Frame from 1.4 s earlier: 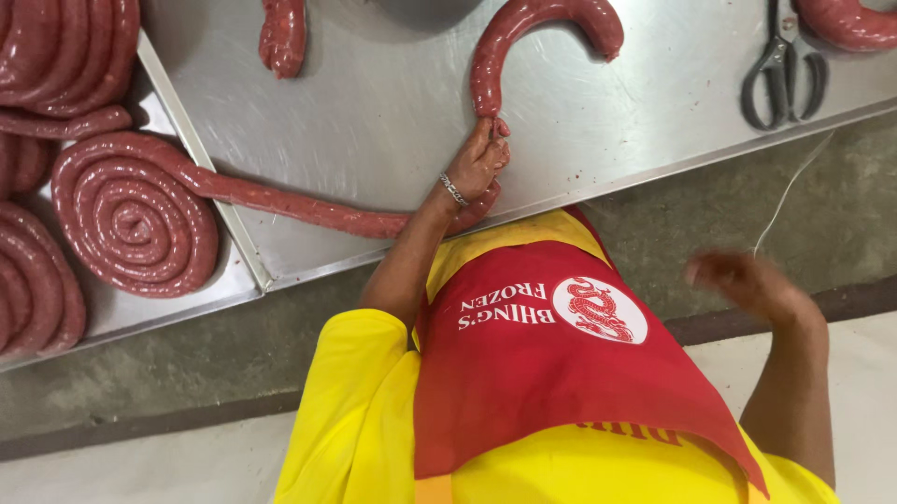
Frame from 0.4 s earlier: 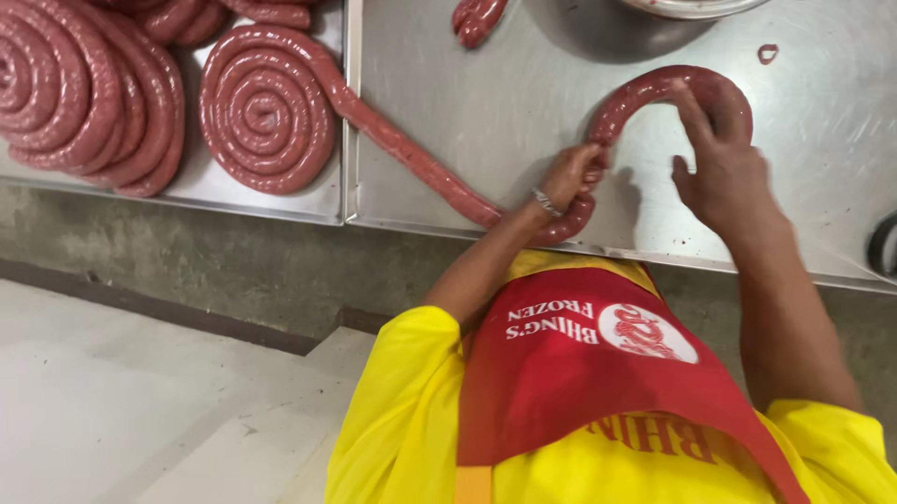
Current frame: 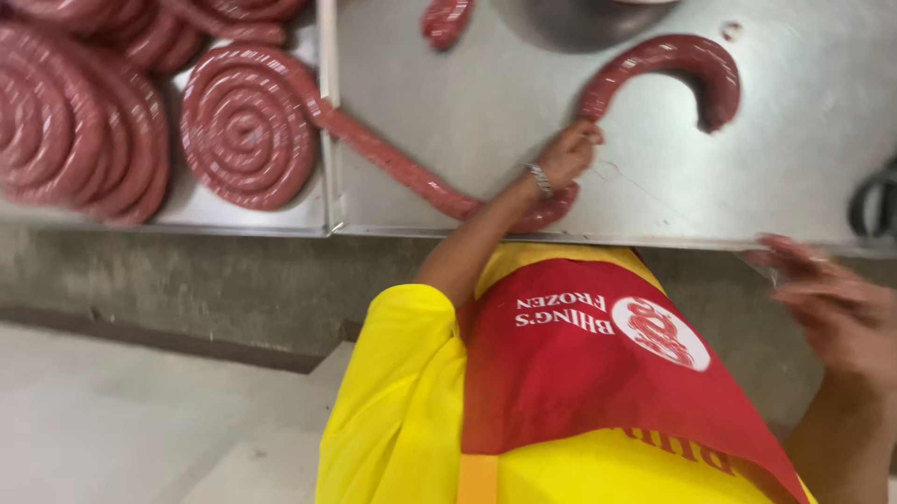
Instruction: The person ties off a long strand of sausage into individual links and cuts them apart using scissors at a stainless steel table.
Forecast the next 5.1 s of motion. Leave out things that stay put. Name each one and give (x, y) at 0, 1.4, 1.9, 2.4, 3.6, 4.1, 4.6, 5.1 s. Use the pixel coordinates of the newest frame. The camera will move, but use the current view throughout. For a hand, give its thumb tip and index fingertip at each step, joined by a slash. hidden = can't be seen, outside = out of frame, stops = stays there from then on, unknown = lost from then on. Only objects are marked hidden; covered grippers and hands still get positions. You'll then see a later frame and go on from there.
gray-handled scissors: (877, 200) outside (787, 198) (657, 188) outside stops
long coiled sausage strand: (255, 129) (296, 123) (285, 120) (294, 130) (299, 123) (313, 144) (339, 123) (276, 116)
thin white string: (764, 269) hidden hidden hidden hidden (639, 210) (653, 234) (789, 155)
left hand: (597, 137)/(604, 139) (576, 147)/(585, 155) (567, 152)/(580, 159) (584, 159)/(593, 169) (635, 179)/(651, 183) (646, 207)/(659, 208) (662, 243)/(672, 237) (507, 210)/(493, 165)
right hand: (813, 267)/(832, 241) (883, 228)/outside (749, 223)/(781, 210) (644, 217)/(675, 194) (641, 222)/(622, 206) (651, 231)/(650, 215) (739, 232)/(774, 181) (854, 110)/(863, 97)

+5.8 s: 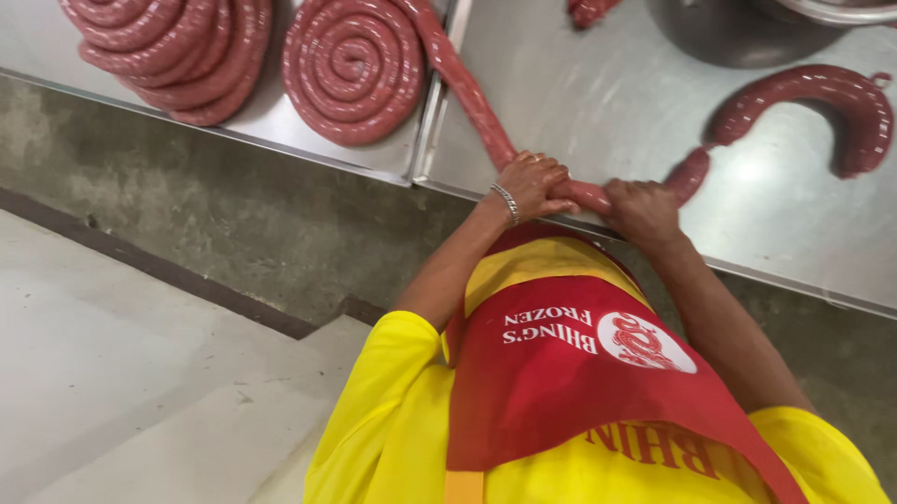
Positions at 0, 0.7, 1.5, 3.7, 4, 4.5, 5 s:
long coiled sausage strand: (359, 62) (421, 92) (450, 121) (478, 114) (460, 108) (431, 85) (446, 88)
curved sausage link: hidden hidden (739, 211) (742, 208) (685, 160) (692, 97) (707, 103)
thin white string: (871, 204) (871, 204) (871, 204) outside outside outside outside
left hand: (573, 212)/(563, 179) (577, 224)/(577, 211) (563, 220)/(539, 194) (648, 232)/(659, 204) (620, 181)/(619, 195) (610, 145)/(617, 169) (631, 149)/(634, 175)
right hand: (600, 202)/(617, 198) (597, 231)/(612, 204) (620, 211)/(628, 208) outside (872, 262)/outside unknown

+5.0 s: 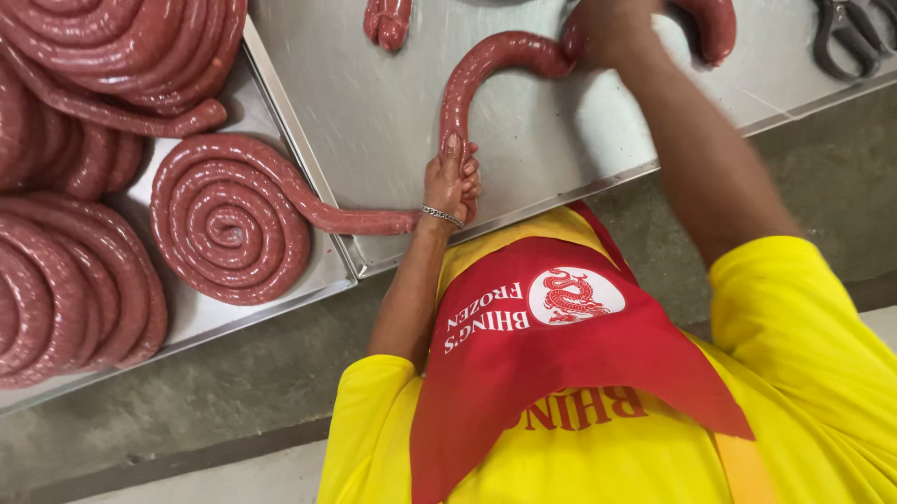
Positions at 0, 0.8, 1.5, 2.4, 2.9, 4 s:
long coiled sausage strand: (234, 220) (230, 220) (249, 205) (237, 203) (236, 215) (238, 205)
curved sausage link: (485, 57) (478, 63) (450, 41) (446, 27) (451, 32) (470, 29)
thin white string: (764, 104) (764, 104) (571, 116) (626, 117) (540, 141) (685, 222)
left hand: (452, 136)/(475, 150) (430, 128)/(458, 148) (386, 92)/(416, 106) (394, 117)/(431, 138) (416, 119)/(440, 139) (417, 142)/(416, 156)

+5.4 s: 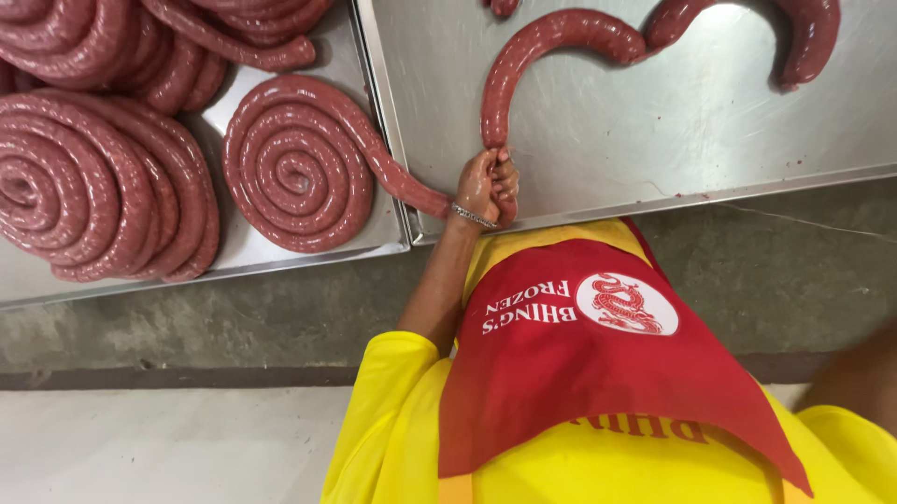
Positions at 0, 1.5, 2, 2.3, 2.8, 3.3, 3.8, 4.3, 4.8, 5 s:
long coiled sausage strand: (300, 167) (300, 166) (298, 163) (287, 172) (308, 162) (302, 165) (321, 158) (318, 168) (309, 169) (312, 162)
curved sausage link: (541, 34) (546, 32) (535, 44) (521, 37) (546, 38) (542, 37) (561, 31) (561, 40) (550, 57) (555, 54)
thin white string: (757, 213) (688, 174) (689, 178) (689, 180) (689, 184) (769, 199) (766, 320) (811, 225) (836, 181) (848, 161)
left hand: (499, 149)/(503, 159) (499, 149)/(513, 162) (489, 156)/(495, 166) (488, 152)/(498, 162) (502, 148)/(510, 160) (499, 157)/(509, 162) (495, 145)/(500, 154) (505, 163)/(511, 177) (517, 183)/(528, 188) (504, 177)/(515, 176)
right hand: (707, 173)/(752, 138) (796, 155)/(845, 108) (520, 187)/(477, 150) (695, 191)/(725, 144) (574, 183)/(588, 135) (872, 245)/(851, 234) (850, 365)/(841, 365) outside (645, 81)/(672, 0) (533, 171)/(484, 122)

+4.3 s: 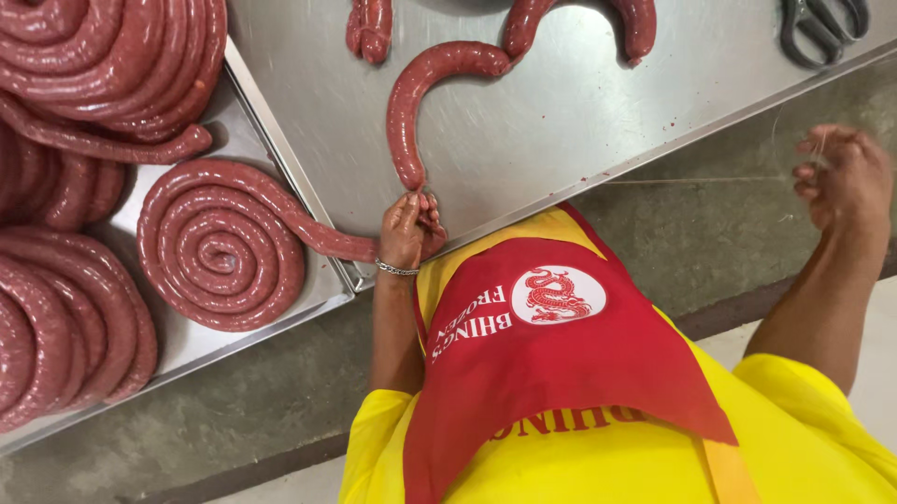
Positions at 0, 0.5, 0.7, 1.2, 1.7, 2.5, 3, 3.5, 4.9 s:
gray-handled scissors: (821, 22) (821, 22) (821, 22) (821, 22) (821, 22) (821, 22) (821, 22) (817, 40) (522, 168)
long coiled sausage strand: (224, 246) (219, 249) (222, 240) (230, 245) (218, 246) (238, 235) (231, 273) (235, 235) (232, 235)
curved sausage link: (428, 69) (421, 87) (427, 82) (423, 46) (406, 46) (430, 50) (414, 66) (439, 53) (417, 52)
thin white string: (694, 181) (697, 139) (699, 120) (688, 149) (686, 177) (669, 185) (660, 190) hidden hidden
left hand: (412, 192)/(422, 204) (430, 207)/(442, 208) (418, 204)/(428, 200) (439, 155)/(453, 162) (436, 177)/(432, 163) (441, 173)/(442, 169) (408, 191)/(415, 180) (419, 179)/(424, 173) (415, 174)/(427, 180)
right hand: (811, 145)/(802, 135) (520, 84)/(521, 9) (439, 193)/(377, 161) (540, 241)/(507, 238) (684, 156)/(699, 130) (669, 221)/(675, 223) (731, 165)/(730, 188) (793, 84)/(821, 55) (566, 178)/(569, 150)

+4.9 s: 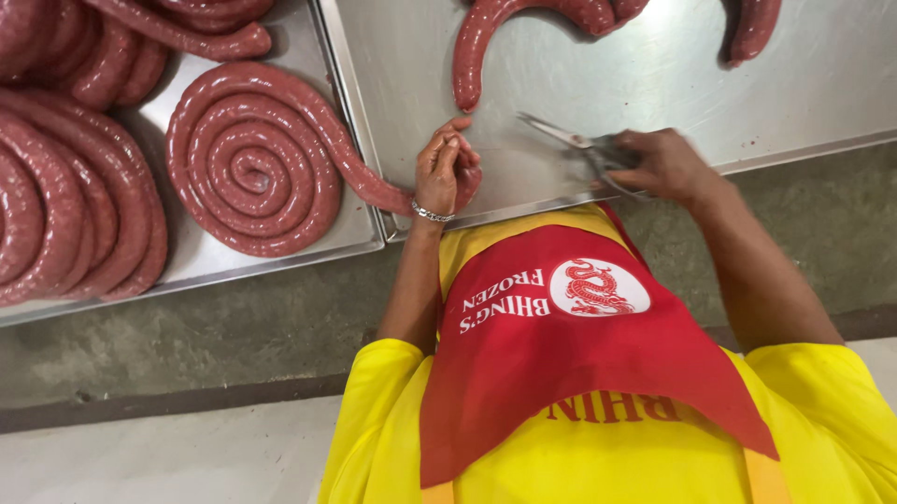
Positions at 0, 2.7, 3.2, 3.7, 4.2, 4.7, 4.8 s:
gray-handled scissors: (594, 151) (854, 68) stops
long coiled sausage strand: (258, 162) (239, 163) (283, 148) (303, 162) (322, 147) (313, 161) (311, 160)
curved sausage link: (754, 21) outside hidden hidden hidden hidden hidden
curved sausage link: (491, 11) outside outside hidden hidden hidden hidden
thin white string: hidden (500, 199) (492, 179) (682, 196) (605, 190) (568, 163) (557, 140)
left hand: (457, 141)/(468, 150) (434, 165)/(442, 162) (462, 168)/(475, 167) (535, 158)/(545, 164) (551, 146)/(558, 151) (556, 153)/(562, 142) (554, 166)/(559, 145)
right hand: (607, 179)/(616, 151) outside (514, 206)/(503, 203) (761, 209)/(755, 200) (645, 193)/(650, 204) (565, 197)/(562, 184) (574, 132)/(572, 129)

